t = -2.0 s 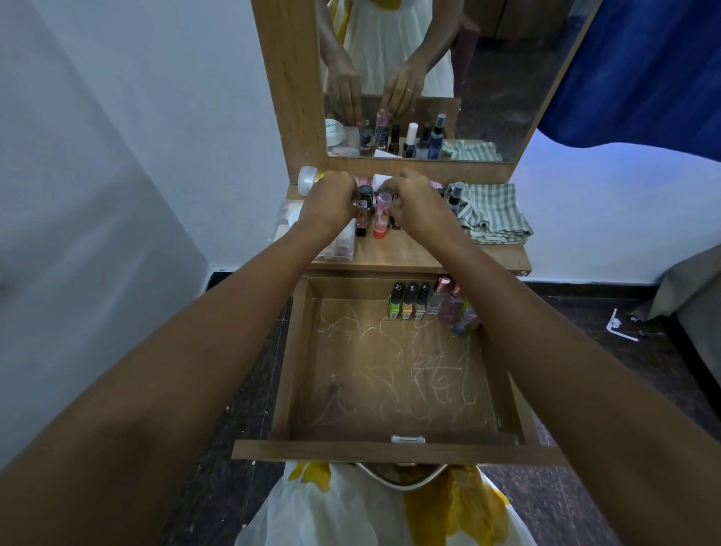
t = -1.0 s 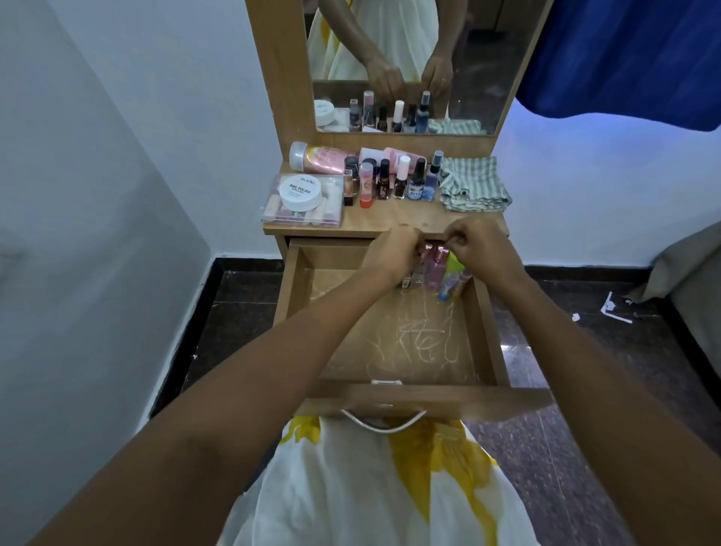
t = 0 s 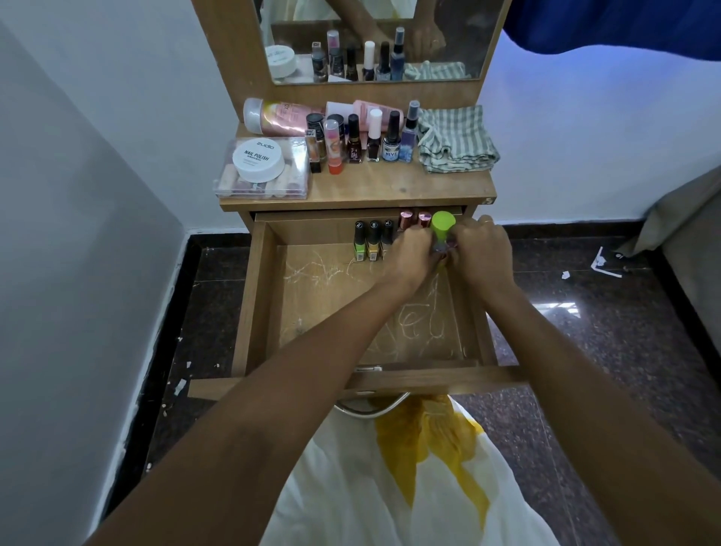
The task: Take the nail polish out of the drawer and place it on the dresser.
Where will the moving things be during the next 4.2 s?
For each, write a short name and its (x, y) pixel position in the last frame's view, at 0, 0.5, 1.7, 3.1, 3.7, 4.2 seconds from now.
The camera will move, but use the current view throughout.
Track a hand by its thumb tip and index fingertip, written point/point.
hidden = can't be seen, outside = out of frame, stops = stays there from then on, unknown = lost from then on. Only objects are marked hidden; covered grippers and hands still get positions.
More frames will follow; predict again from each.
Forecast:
lip balm with blue base: (437, 250) (430, 253) (350, 143) (346, 148) stops
lip balm with yellow base: (441, 261) (442, 259) (368, 145) stops
left hand: (437, 247)/(432, 243) (427, 254)/(426, 250) (355, 115)/(346, 105) (348, 130)/(349, 126) (350, 236)/(359, 227) (353, 232)/(360, 225)
right hand: (467, 261)/(465, 255) (448, 249)/(447, 245) (371, 116)/(365, 122) (386, 143)/(378, 146) (377, 236)/(375, 222) (376, 228)/(373, 225)

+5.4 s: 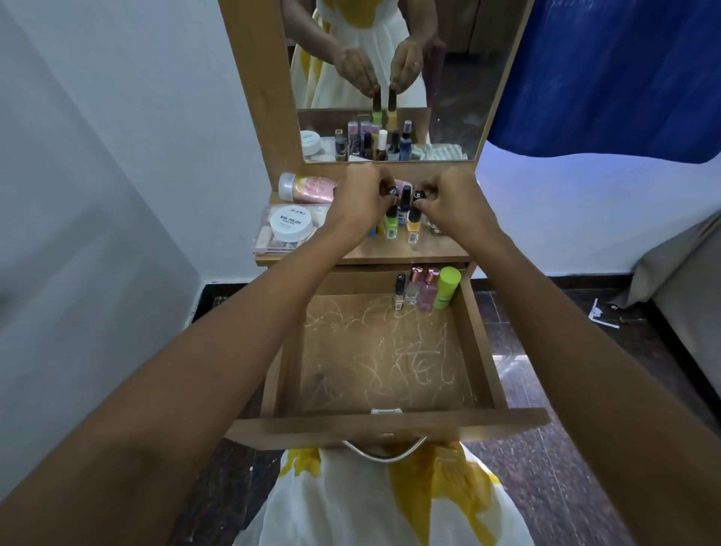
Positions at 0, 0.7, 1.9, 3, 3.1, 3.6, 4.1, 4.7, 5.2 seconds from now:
beige nail polish with black cap: (399, 293) (399, 293) (400, 295) (400, 285) (400, 285) (397, 294) (386, 293) (344, 225) (340, 223)
clear bottle with rose metallic cap: (413, 286) (413, 286) (413, 288) (411, 284) (411, 285) (412, 291) (409, 294) (385, 231) (362, 223)
left hand: (390, 190)/(390, 181) (396, 194)/(396, 185) (399, 281)/(403, 277) (402, 288)/(403, 275) (403, 290)/(402, 275) (393, 292)/(403, 281) (384, 291)/(387, 277) (343, 219)/(342, 202) (336, 216)/(340, 197)
right hand: (422, 196)/(417, 192) (421, 198)/(419, 196) (424, 270)/(417, 274) (415, 293)/(418, 273) (418, 290)/(418, 270) (422, 289)/(419, 280) (409, 296)/(412, 274) (385, 236)/(386, 204) (366, 224)/(363, 198)

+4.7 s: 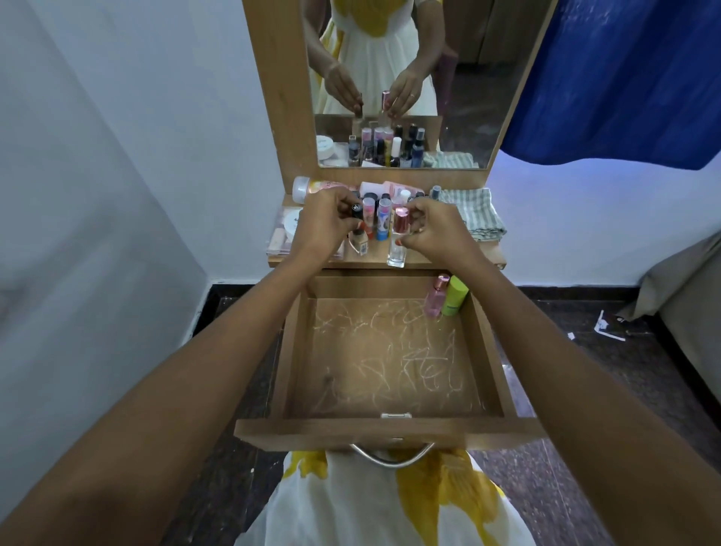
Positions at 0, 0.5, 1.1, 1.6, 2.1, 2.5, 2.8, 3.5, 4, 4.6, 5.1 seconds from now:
clear bottle with rose metallic cap: (398, 236) (375, 227) (369, 223) (374, 218) stops
pink bottle with metallic pink cap: (436, 296) (436, 296) (436, 296) (436, 296) (436, 296) (436, 296) (437, 292) (438, 296) (426, 302) (409, 232) (406, 231)
lime green bottle: (455, 295) (455, 295) (455, 295) (455, 295) (455, 295) (455, 295) (459, 291) (457, 293) (454, 298) (453, 236) (447, 230)
left hand: (357, 223)/(357, 207) (350, 220)/(354, 202) (349, 223)/(351, 203) (342, 222)/(346, 211) (387, 298)/(396, 292) (426, 308)/(427, 287) (434, 311)/(431, 283) (439, 307)/(430, 283) (431, 310)/(425, 287) (409, 241)/(408, 221) (407, 232)/(407, 221)
right hand: (398, 242)/(400, 210) (379, 229)/(377, 204) (382, 220)/(377, 193) (400, 230)/(395, 217) (441, 292)/(434, 283) (466, 300)/(469, 286) (460, 300)/(469, 275) (453, 300)/(460, 280) (450, 300)/(457, 278) (448, 231)/(457, 209) (443, 223)/(452, 204)

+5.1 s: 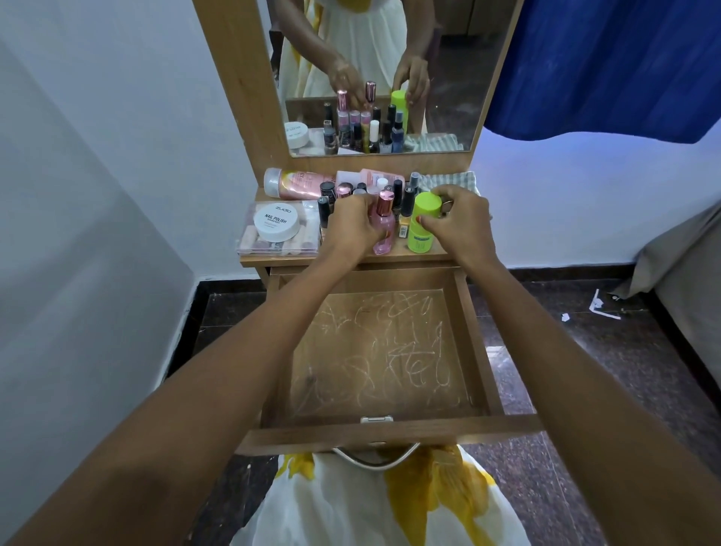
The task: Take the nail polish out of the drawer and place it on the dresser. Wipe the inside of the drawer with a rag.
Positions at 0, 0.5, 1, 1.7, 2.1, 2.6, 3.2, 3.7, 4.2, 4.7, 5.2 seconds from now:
green and white checked rag: (452, 184) (452, 184) (452, 184) (452, 184) (452, 184) (453, 192) (488, 227) (479, 298) (399, 340) (363, 320) (365, 335)
left hand: (383, 225)/(384, 212) (363, 227)/(377, 219) (366, 228)/(366, 221) (462, 229)/(466, 220) (472, 234)/(481, 200) (459, 221)/(468, 209) (494, 252)/(500, 243) (453, 291)/(453, 282) (385, 331)/(385, 329) (303, 310)/(309, 302) (284, 319)/(281, 284)
right hand: (421, 213)/(430, 192) (419, 211)/(429, 190) (433, 215)/(444, 190) (492, 216)/(493, 209) (491, 207)/(493, 212) (465, 204)/(478, 208) (500, 241)/(501, 238) (489, 298)/(480, 288) (415, 328)/(409, 326) (378, 328)/(382, 313) (344, 367)/(353, 324)

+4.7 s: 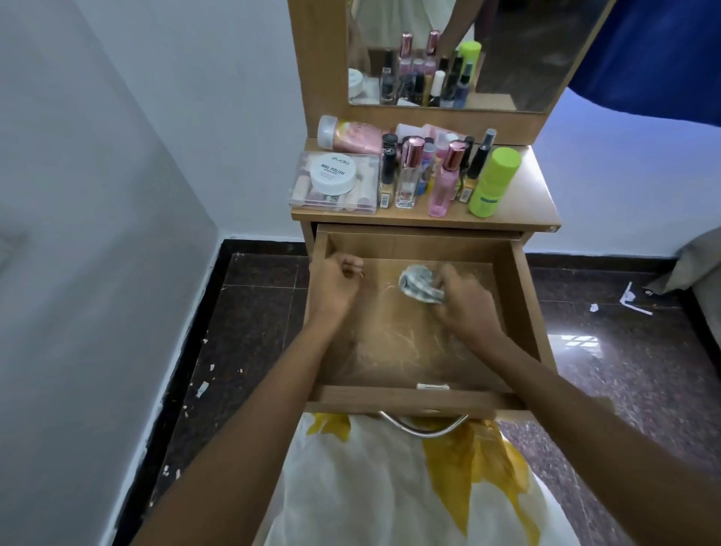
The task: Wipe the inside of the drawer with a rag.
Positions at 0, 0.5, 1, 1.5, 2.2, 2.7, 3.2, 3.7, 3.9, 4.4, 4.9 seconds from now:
green and white checked rag: (421, 285) (416, 302) (377, 287) (397, 284) (367, 288) (359, 273) (363, 295) (364, 277) (394, 281) (430, 284) (407, 284)
left hand: (354, 270)/(360, 262) (333, 277)/(331, 241) (322, 275)/(320, 240) (322, 278)/(321, 241) (324, 274)/(324, 241) (323, 277)/(326, 242) (322, 280)/(323, 243) stops
right hand: (431, 295)/(436, 280) (389, 332)/(398, 290) (353, 310)/(355, 277) (370, 300)/(383, 266) (349, 324)/(349, 306) (351, 285)/(333, 265) (346, 316)/(333, 287) (348, 293)/(339, 268) (381, 293)/(373, 266) (411, 295)/(411, 265) (390, 293)/(387, 264)

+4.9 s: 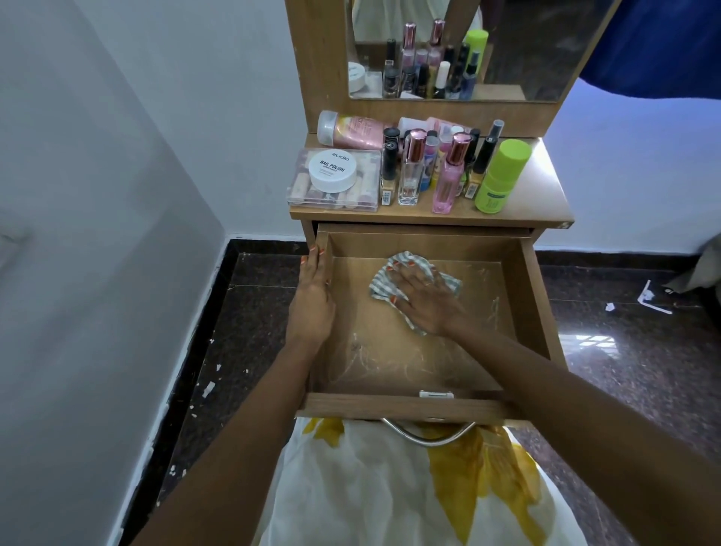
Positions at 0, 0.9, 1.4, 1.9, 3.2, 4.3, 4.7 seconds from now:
green and white checked rag: (410, 284) (476, 305) (477, 287) (476, 300) (366, 313) (382, 334) (389, 343)
right hand: (393, 293)/(390, 263) (447, 305)/(479, 280) (452, 288)/(480, 264) (449, 302)/(468, 273) (357, 335)/(334, 315) unknown

